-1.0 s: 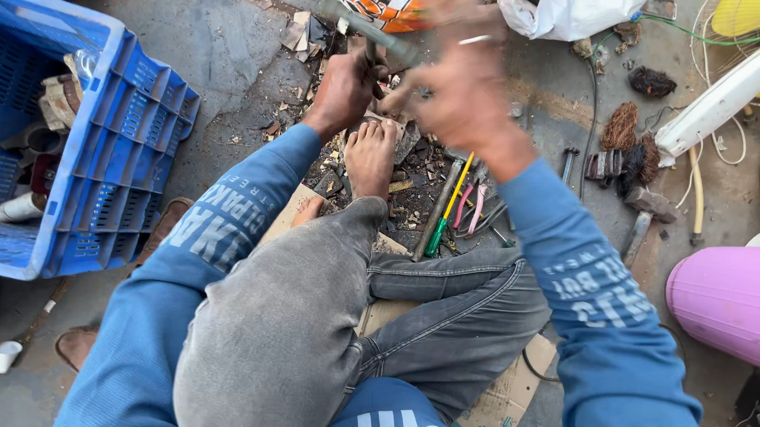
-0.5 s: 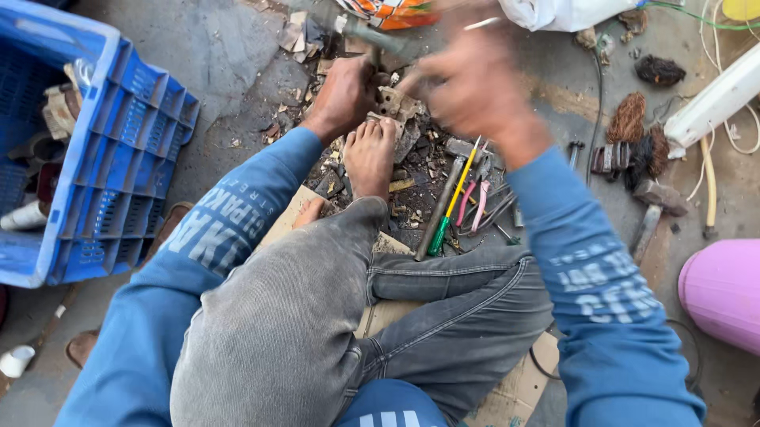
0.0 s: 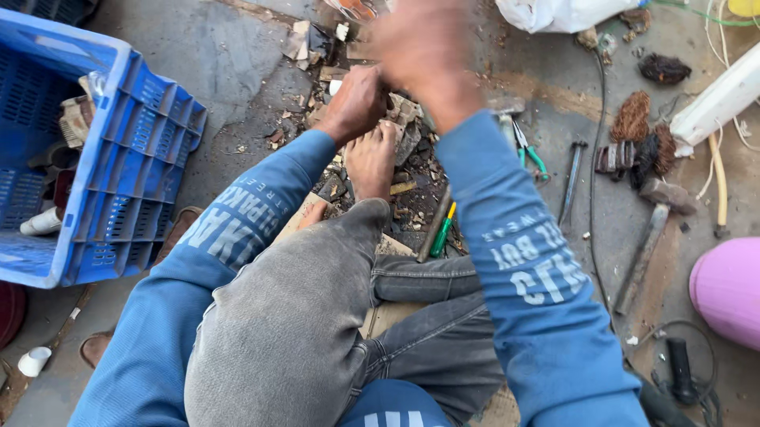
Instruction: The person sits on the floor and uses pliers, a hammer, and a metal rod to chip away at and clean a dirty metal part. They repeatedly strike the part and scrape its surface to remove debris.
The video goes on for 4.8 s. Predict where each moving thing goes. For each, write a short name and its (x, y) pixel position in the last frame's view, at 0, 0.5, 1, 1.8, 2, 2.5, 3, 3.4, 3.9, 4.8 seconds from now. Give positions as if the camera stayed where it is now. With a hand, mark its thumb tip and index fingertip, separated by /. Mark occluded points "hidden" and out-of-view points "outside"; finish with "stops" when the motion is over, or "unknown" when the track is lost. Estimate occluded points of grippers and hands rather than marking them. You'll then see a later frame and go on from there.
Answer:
T-handle socket wrench with green-grey crossbar: (366, 47) (360, 48) (367, 36) (363, 38) (360, 63) (346, 49) (310, 89) (382, 59) (414, 39) (405, 31)
left hand: (385, 80)/(387, 78) (369, 66)/(372, 73) (369, 74)/(374, 77) (376, 71)/(373, 68) (374, 62)/(375, 65) (384, 35)/(387, 45) (384, 110)/(387, 112) (408, 74)/(411, 72) (416, 75)/(423, 71) (417, 76)/(411, 76)
right hand: (370, 20)/(386, 24) outside/(420, 11) unknown

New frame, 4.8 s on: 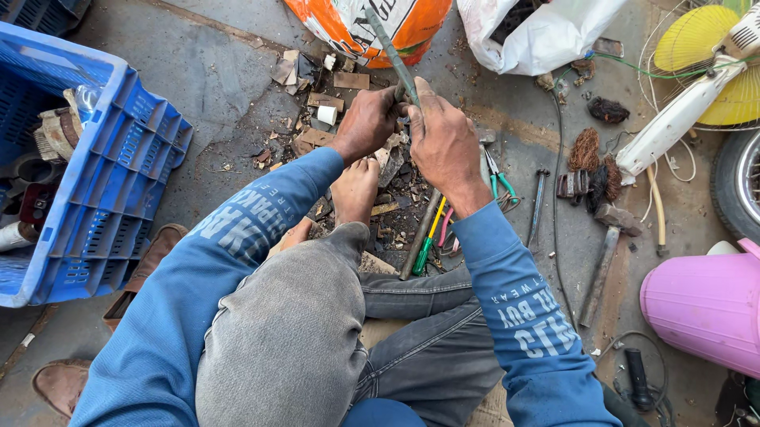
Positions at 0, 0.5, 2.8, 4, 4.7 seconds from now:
T-handle socket wrench with green-grey crossbar: (399, 66) (395, 80) (406, 67) (419, 113) (396, 176)
left hand: (407, 106)/(401, 106) (398, 117)/(380, 106) (407, 66)/(387, 73) (428, 120)/(394, 104) (395, 182)/(369, 165)
right hand: (412, 108)/(418, 77) (428, 97)/(420, 77) (426, 45)/(449, 33) (390, 192)/(374, 175) (414, 191)/(420, 167)

